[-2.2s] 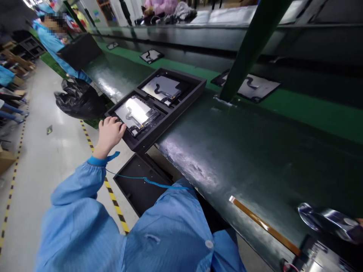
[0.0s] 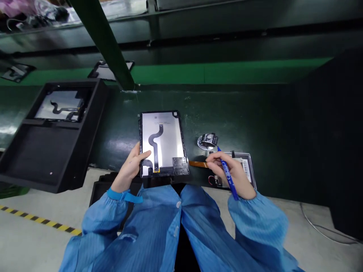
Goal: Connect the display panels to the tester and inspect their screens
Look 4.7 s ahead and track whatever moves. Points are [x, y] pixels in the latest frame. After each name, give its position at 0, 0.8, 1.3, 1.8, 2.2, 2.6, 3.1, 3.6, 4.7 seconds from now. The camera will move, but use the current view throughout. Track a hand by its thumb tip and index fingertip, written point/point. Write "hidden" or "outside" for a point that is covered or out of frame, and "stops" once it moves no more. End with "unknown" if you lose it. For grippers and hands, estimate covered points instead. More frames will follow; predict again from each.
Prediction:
display panel with black ribbon: [163, 144] [173, 148] [170, 147] [166, 145] [166, 146] [161, 149] [163, 147] [165, 143] [166, 142]
blue pen: [228, 175] [215, 175] [207, 202] [188, 179] [198, 179] [209, 169] [205, 178] [202, 179] [203, 180]
orange flex cable: [199, 164] [193, 159] [185, 163] [185, 163] [185, 163] [189, 163] [187, 165] [185, 166] [185, 167]
left hand: [152, 150]/[150, 140] [161, 141]/[161, 141] [171, 157]/[166, 140] [163, 153]/[162, 139] [163, 154]/[162, 141] [163, 155]/[162, 155] [157, 153]/[166, 183] [177, 161]/[178, 164] [178, 161]/[178, 164]
right hand: [207, 162]/[208, 162] [196, 160]/[196, 151] [180, 177]/[185, 183] [163, 166]/[172, 175] [174, 161]/[180, 169] [196, 167]/[196, 159] [188, 165]/[190, 165] [186, 168]/[190, 168] [187, 169]/[192, 171]

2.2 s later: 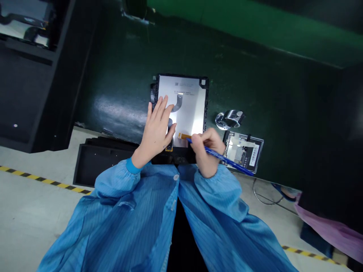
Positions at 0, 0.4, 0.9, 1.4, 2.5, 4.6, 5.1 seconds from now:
display panel with black ribbon: [180, 115] [185, 116] [204, 112] [193, 109] [192, 108] [222, 96] [156, 115]
blue pen: [221, 158] [225, 148] [237, 159] [231, 160] [232, 162] hidden [263, 159]
orange flex cable: [190, 138] [202, 139] [213, 141] [208, 142] [205, 143] hidden [215, 143]
left hand: [175, 124]/[176, 107] [186, 124]/[184, 125] [198, 119]/[196, 161] [203, 135]/[204, 139] [203, 135]/[202, 139] [189, 126]/[199, 122] [121, 115]/[134, 105]
right hand: [193, 135]/[197, 144] [211, 144]/[212, 135] [218, 142]/[219, 142] [212, 145]/[219, 146] [212, 146]/[222, 150] unknown

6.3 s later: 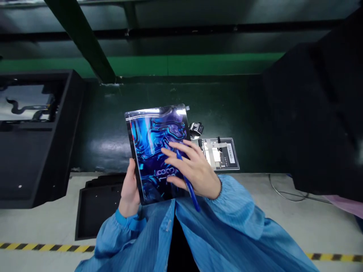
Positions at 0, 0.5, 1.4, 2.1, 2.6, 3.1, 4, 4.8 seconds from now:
display panel with black ribbon: [161, 155] [171, 160] [174, 161] [173, 159] [174, 159] [175, 159] [182, 167] [192, 165]
blue pen: [187, 180] [218, 128] [269, 202] [285, 210] [284, 197] [213, 148] [214, 100] [211, 100]
clear protective film: hidden hidden [185, 186] [186, 187] [185, 186] [168, 162] [131, 132] [120, 124]
left hand: [135, 155]/[151, 148] [144, 168]/[147, 169] [146, 174]/[143, 177] [145, 174]/[145, 179] unknown
right hand: [167, 177]/[165, 164] [197, 109]/[200, 114] [222, 223]/[255, 226] [234, 202]/[252, 228] [234, 199]/[242, 215] [151, 154]/[171, 160] [195, 91]/[181, 80] [195, 93]/[178, 87]

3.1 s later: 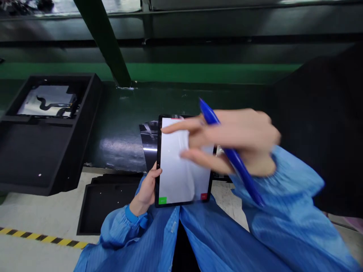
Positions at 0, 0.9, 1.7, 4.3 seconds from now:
display panel with black ribbon: [184, 162] [192, 170] [201, 170] [172, 156]
blue pen: [231, 153] [228, 108] [224, 107] [231, 195]
clear protective film: [186, 162] [144, 133] [134, 125] hidden
left hand: [163, 168]/[164, 165] [155, 162]/[150, 150] [155, 158]/[152, 151] [150, 164]/[153, 161]
right hand: [172, 153]/[188, 161] [210, 98]/[196, 88] [209, 100]/[192, 93] [181, 184]/[172, 168]

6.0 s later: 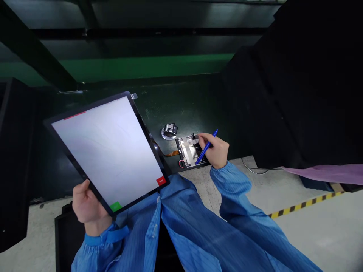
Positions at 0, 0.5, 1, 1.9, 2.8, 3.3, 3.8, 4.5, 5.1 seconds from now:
display panel with black ribbon: hidden [108, 155] [83, 165] [135, 164] [135, 163] [135, 163] [121, 171] [113, 51] [98, 54]
display panel with black ribbon: [159, 155] [159, 155] [159, 155] [159, 155] [159, 155] [159, 155] [159, 155] [159, 155] [133, 150]
blue pen: [206, 147] [205, 147] [175, 152] [192, 144] [168, 165] [182, 130] [177, 133] [187, 116] [196, 119]
orange flex cable: [172, 154] [172, 154] [172, 150] [172, 141] [154, 157] [160, 156] stops
chrome tally counter: [169, 131] [169, 131] [169, 131] [169, 131] [169, 131] [168, 132] [166, 132] [180, 115] [180, 114]
right hand: [199, 138]/[194, 137] [198, 139]/[194, 137] [150, 160]/[149, 153] [169, 142]/[182, 137] [151, 160]/[158, 160] [168, 124]/[173, 119] [161, 128]/[168, 124] [174, 117]/[177, 107] [175, 124]/[181, 111]

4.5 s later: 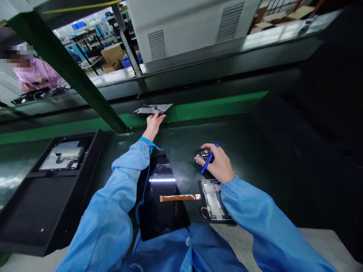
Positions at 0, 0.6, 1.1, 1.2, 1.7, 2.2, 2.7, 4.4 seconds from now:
display panel with black ribbon: [152, 110] [141, 122] stops
display panel with black ribbon: [162, 198] [155, 188] [123, 189] [116, 190] [155, 186] [157, 185] [149, 185] [152, 185]
blue pen: [210, 158] [218, 164] [203, 200] [199, 203] [201, 205] [196, 204] [190, 209] [201, 212]
orange flex cable: [180, 198] [180, 198] [202, 192] [190, 197] [181, 188] [179, 191] [172, 196] [173, 191]
left hand: [161, 112]/[159, 112] [153, 218]/[158, 194] unknown
right hand: [196, 158]/[200, 149] [196, 166]/[202, 154] [184, 194]/[188, 190] [182, 199]/[186, 194] [183, 192]/[187, 192] [175, 193]/[179, 193] [171, 197]/[173, 199] [185, 192]/[182, 181]

